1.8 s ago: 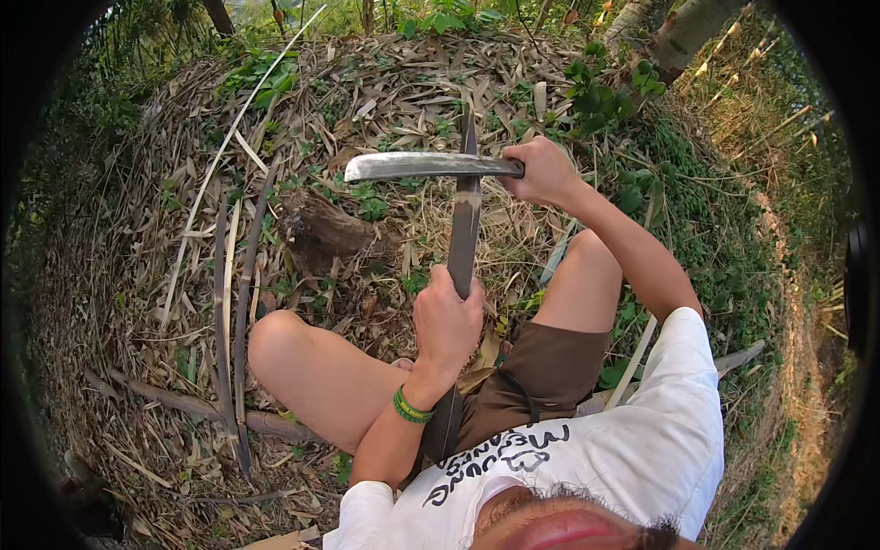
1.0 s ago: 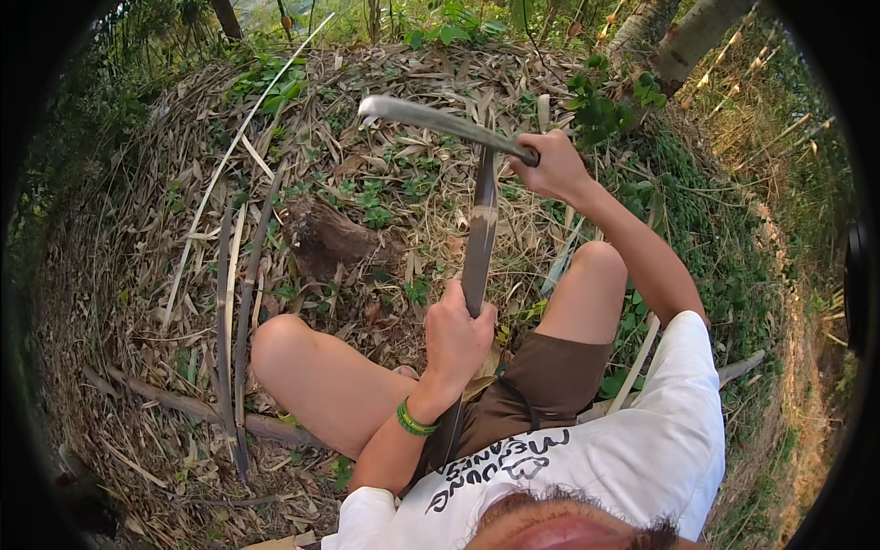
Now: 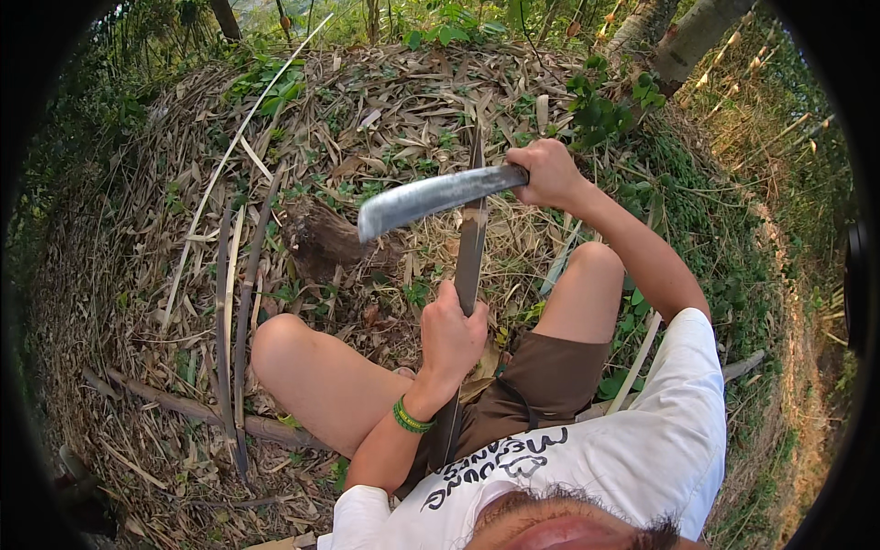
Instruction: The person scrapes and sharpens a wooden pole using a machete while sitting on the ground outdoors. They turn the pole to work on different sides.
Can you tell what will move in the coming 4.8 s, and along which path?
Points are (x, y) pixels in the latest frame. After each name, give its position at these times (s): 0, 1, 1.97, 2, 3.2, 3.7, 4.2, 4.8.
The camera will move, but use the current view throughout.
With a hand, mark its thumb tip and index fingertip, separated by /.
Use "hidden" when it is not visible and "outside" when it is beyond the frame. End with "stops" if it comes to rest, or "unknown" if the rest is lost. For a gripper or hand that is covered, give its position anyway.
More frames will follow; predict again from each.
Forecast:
steel machete: (448, 191) (414, 194) (454, 119) (440, 130) (416, 217) (435, 211) (501, 89) (442, 169)
left hand: (475, 302)/(460, 305) (470, 301)/(480, 292) (473, 307)/(484, 294) (472, 305)/(483, 292) (468, 275)/(465, 283) (481, 280)/(476, 288) (482, 284)/(491, 289) (475, 275)/(488, 264)
right hand: (512, 175)/(517, 165) (482, 212)/(493, 205) (499, 168)/(511, 166) (495, 172)/(506, 169) (489, 202)/(500, 199) (500, 188)/(507, 182) (531, 144)/(539, 148) (501, 168)/(509, 161)

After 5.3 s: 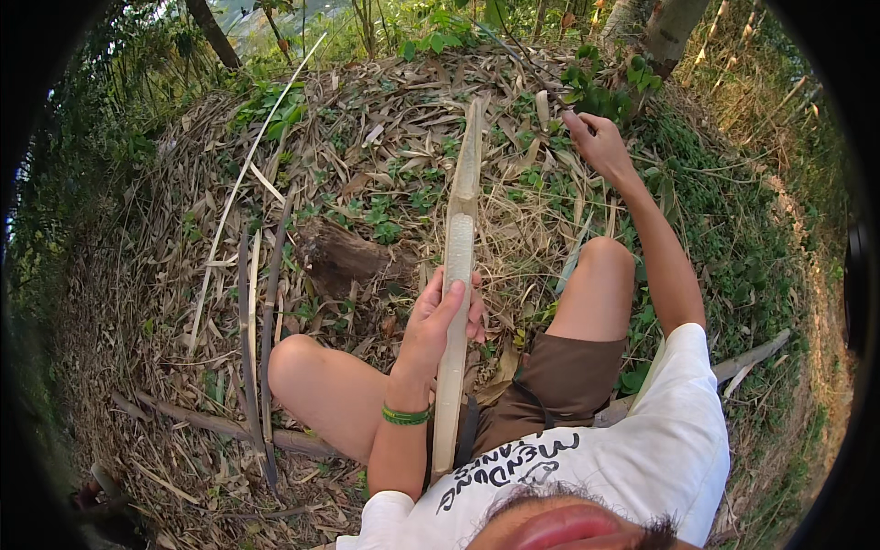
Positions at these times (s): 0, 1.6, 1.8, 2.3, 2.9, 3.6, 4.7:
steel machete: (539, 77) (471, 87) (423, 229) (535, 42) (441, 183) (417, 236) (406, 242)
left hand: (459, 277)/(475, 271) (451, 287)/(467, 320) (451, 280)/(463, 314) (460, 291)/(472, 317) (436, 265)/(457, 275) (480, 293)/(471, 296) (468, 299)/(463, 294)
right hand: (564, 118)/(572, 133) (527, 124)/(548, 140) (481, 236)/(522, 209) (551, 79)/(578, 104) (503, 205)/(535, 192) (477, 231)/(509, 204) (466, 242)/(503, 218)

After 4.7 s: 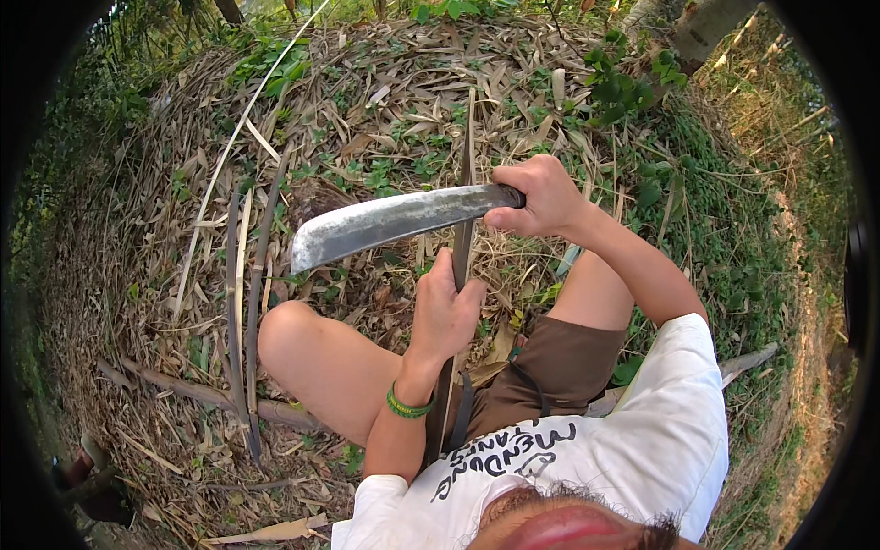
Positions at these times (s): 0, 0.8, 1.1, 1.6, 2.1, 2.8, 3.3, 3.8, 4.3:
steel machete: (413, 213) (426, 212) (436, 206) (446, 180) (457, 130) (454, 162) (456, 134) (535, 35) (444, 158)
dark pointed bamboo pole: (461, 261) (462, 266) (465, 266) (475, 271) (475, 272) (476, 271) (483, 280) (520, 290) (480, 274)
left hand: (475, 281)/(469, 274) (478, 276)/(462, 277) (474, 279)/(461, 279) (477, 287)/(458, 284) (484, 290)/(465, 288) (484, 290)/(468, 287) (488, 299)/(472, 298) (503, 311)/(489, 306) (495, 287)/(472, 294)
right hand: (479, 219)/(519, 196) (492, 205)/(526, 193) (491, 183)/(525, 171) (494, 195)/(530, 176) (507, 166)/(538, 156) (512, 175)/(545, 164) (520, 155)/(544, 156) (556, 76)/(578, 106) (507, 179)/(535, 173)

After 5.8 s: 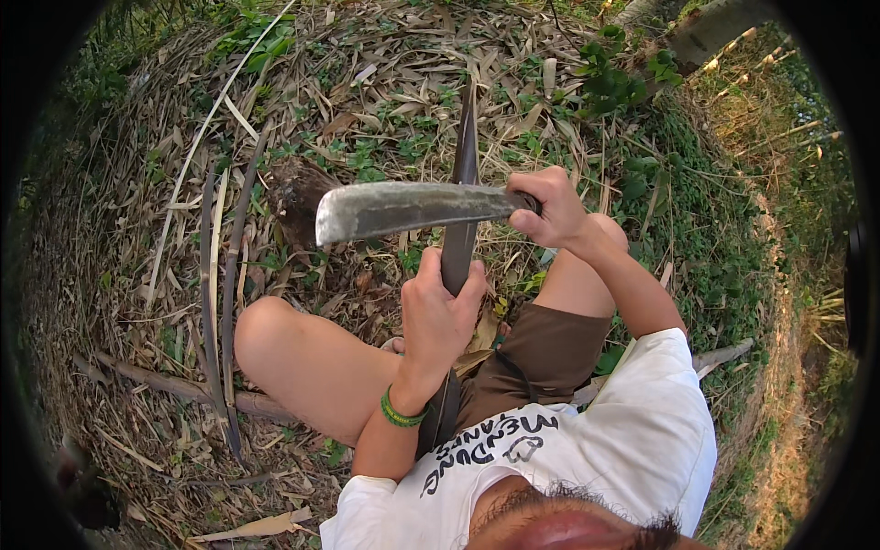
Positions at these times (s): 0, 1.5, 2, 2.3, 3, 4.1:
steel machete: (433, 205) (441, 149) (450, 142) (439, 182) (459, 137) (576, 32)
dark pointed bamboo pole: (455, 264) (472, 263) (464, 262) (473, 264) (482, 266) (506, 289)
left hand: (478, 263)/(460, 272) (485, 292)/(480, 292) (481, 280)/(471, 284) (484, 287)/(476, 290) (494, 295)/(477, 295) (520, 303)/(491, 309)
right hand: (503, 215)/(520, 197) (505, 184)/(529, 176) (520, 174)/(534, 174) (504, 198)/(531, 181) (522, 159)/(539, 152) (588, 69)/(595, 106)

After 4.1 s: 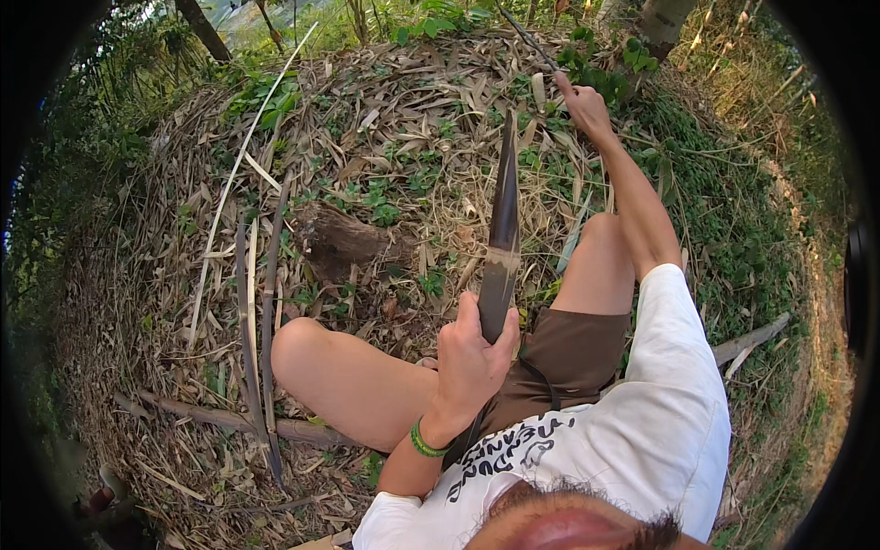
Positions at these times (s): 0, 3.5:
steel machete: (533, 44) (385, 170)
dark pointed bamboo pole: (496, 289) (42, 175)
right hand: (551, 76)/(569, 110) (382, 200)/(389, 205)

